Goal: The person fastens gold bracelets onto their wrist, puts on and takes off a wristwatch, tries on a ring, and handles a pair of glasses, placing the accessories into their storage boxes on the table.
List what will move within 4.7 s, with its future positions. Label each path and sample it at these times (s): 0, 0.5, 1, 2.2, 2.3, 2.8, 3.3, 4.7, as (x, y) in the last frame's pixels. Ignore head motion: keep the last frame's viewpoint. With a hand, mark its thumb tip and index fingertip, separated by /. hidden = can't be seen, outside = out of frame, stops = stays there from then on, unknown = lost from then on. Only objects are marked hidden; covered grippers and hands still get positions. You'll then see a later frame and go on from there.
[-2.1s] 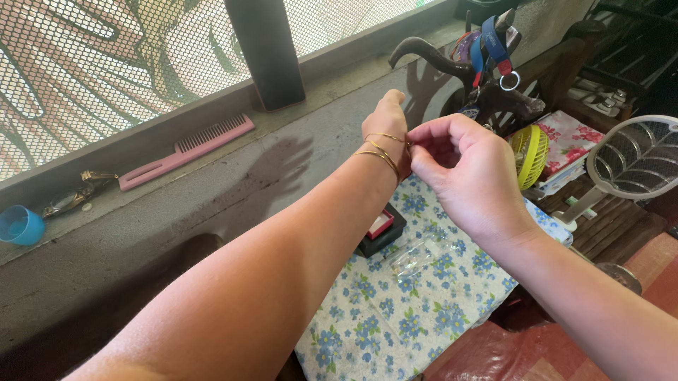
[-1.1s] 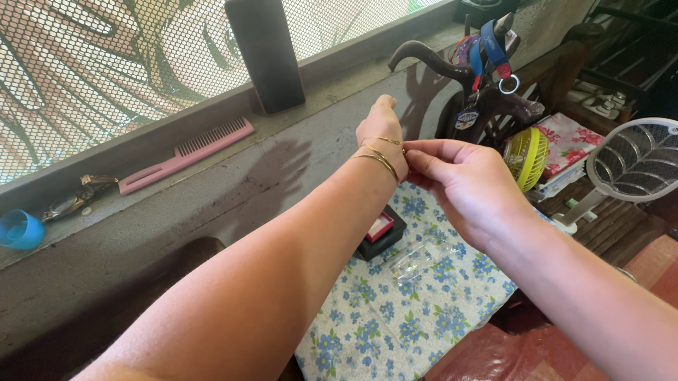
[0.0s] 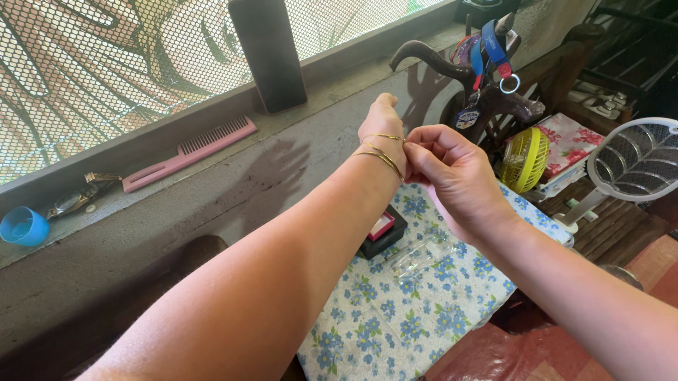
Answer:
left hand: (390, 97)/(397, 118) (392, 95)/(393, 118) (392, 99)/(392, 122) (397, 119)/(392, 117) (395, 122)/(394, 120) (392, 114)/(386, 115) (379, 98)/(367, 95) (378, 132)/(382, 109)
right hand: (414, 146)/(408, 146) (411, 149)/(409, 154) (408, 150)/(407, 157) (400, 161)/(412, 156) (400, 163)/(412, 157) (403, 155)/(402, 148) (393, 162)/(395, 148) (403, 222)/(398, 226)

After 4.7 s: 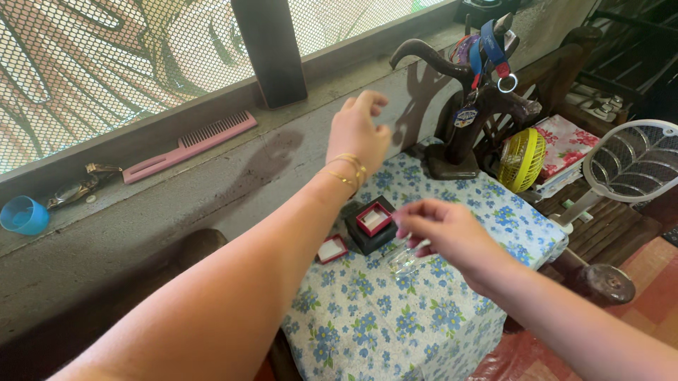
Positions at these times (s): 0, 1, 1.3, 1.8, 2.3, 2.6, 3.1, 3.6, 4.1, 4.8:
small red jewelry box base: (374, 219) (370, 208) (363, 208) (346, 256) (352, 260) stops
black watch box lid: (375, 228) (380, 203) (378, 205) (368, 214) (371, 216) (373, 217) (378, 218) (379, 219) (381, 220) (384, 224)
black watch box base: (376, 242) (376, 242) (376, 242) (376, 242) (376, 242) (370, 211) (374, 214) (378, 222) (381, 225) (383, 230)
left hand: (377, 128)/(382, 105) (378, 235)/(361, 205) (368, 232)/(357, 210) (347, 280)/(338, 255) (355, 240)/(342, 227) (356, 230)/(351, 227) (359, 223)/(350, 225) (360, 225)/(362, 231) (359, 226)/(360, 231) (361, 230)/(366, 230)
right hand: (401, 218)/(396, 222) (395, 221)/(391, 204) (399, 218)/(391, 202) (390, 219)/(393, 211) (392, 220)/(393, 219) (398, 218)/(398, 215) (402, 214)/(403, 216) (403, 217)/(403, 219) (405, 216)/(405, 214) (407, 219)/(408, 216)

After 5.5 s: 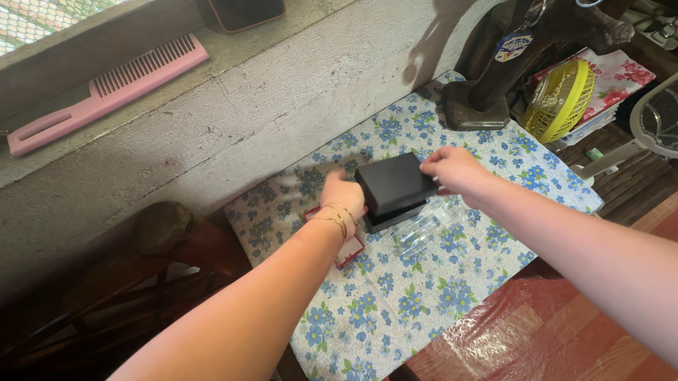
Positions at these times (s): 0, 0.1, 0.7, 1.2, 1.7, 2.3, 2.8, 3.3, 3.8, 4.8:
black watch box lid: (394, 182) (393, 173) (358, 155) (359, 164) stops
silver metal wristwatch: hidden hidden (386, 199) (378, 207) (381, 201) (385, 194) (411, 140) (505, 112) (543, 72) (607, 75)
left hand: (353, 190)/(347, 172) (355, 180)/(354, 147) (336, 173)/(328, 173) (338, 176)/(329, 174) (359, 196)/(359, 182) (355, 181)/(348, 182) (381, 111)/(403, 123) (513, 86)/(521, 87) (544, 93)/(518, 105) (603, 112)/(547, 22)
right hand: (423, 166)/(425, 168) (423, 157)/(422, 155) (422, 143)/(420, 147) (389, 207)/(390, 201) (390, 203)/(391, 198) (389, 179)/(395, 179) (442, 203)/(444, 189) (545, 189)/(523, 147) (530, 152)/(498, 131) (592, 63)/(541, 39)

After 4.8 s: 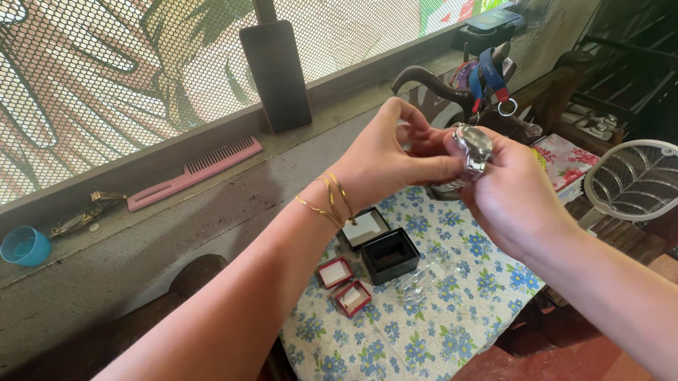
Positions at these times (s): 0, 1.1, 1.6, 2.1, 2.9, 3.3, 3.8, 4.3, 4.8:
silver metal wristwatch: (469, 151) (447, 148) (436, 165) (434, 162) (426, 161) (423, 153) (430, 149) (460, 161) (465, 154)
left hand: (456, 165)/(433, 132) (452, 158)/(430, 141) (443, 179)/(420, 160) (443, 180)/(415, 161) (441, 172)/(415, 145) (434, 166)/(413, 146) (443, 161)/(417, 136) (475, 178)/(444, 142) (417, 208)/(403, 201)
right hand: (452, 147)/(432, 138) (433, 184)/(403, 168) (402, 187)/(369, 158) (412, 187)/(384, 157) (403, 189)/(367, 162) (401, 191)/(372, 167) (385, 177)/(353, 146) (363, 157)/(335, 121) (344, 166)/(320, 149)

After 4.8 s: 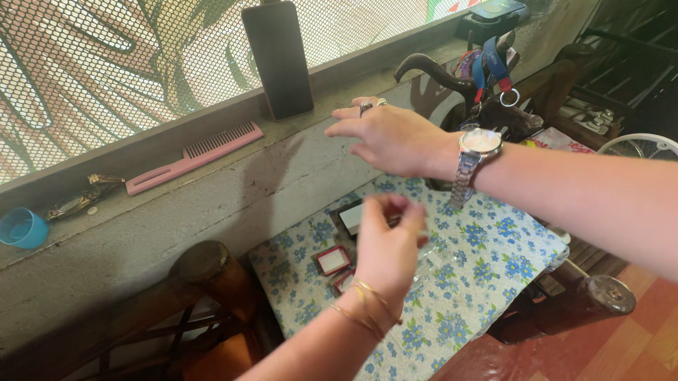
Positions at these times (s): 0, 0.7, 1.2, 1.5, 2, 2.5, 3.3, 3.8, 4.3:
silver metal wristwatch: (479, 145) (486, 130) (484, 134) (486, 130) (480, 134) (483, 136) (485, 143) (480, 146) hidden
left hand: (429, 198)/(414, 191) (448, 178)/(461, 173) (443, 184)/(455, 176) (438, 199)/(450, 171) (443, 171)/(458, 171) (443, 171)/(450, 179) (446, 175)/(456, 179) (438, 173)/(453, 177) (403, 233)/(392, 173)
right hand: (354, 153)/(329, 135) (340, 145)/(317, 126) (346, 149)/(323, 136) (345, 146)/(325, 135) (335, 145)/(321, 141) (341, 149)/(329, 152) (341, 156)/(324, 164) (335, 150)/(318, 153) (367, 197)/(350, 144)

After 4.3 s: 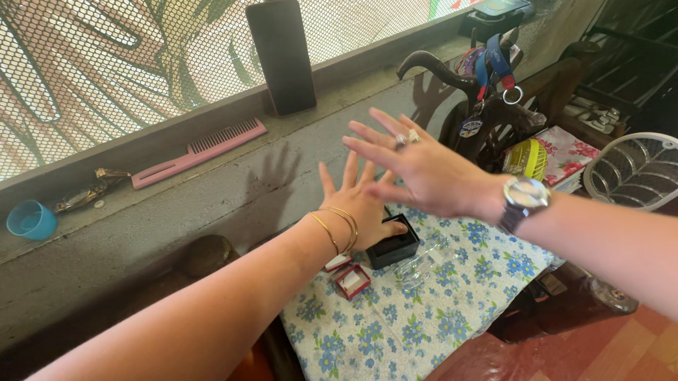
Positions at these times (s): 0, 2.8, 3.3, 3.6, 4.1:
clear pink-framed glasses: hidden hidden (398, 230) (397, 240) (397, 248)
right hand: (367, 193)/(349, 140) (529, 27)/(502, 19) (466, 217)/(442, 215) (450, 246)/(430, 239) (448, 251)/(431, 249)

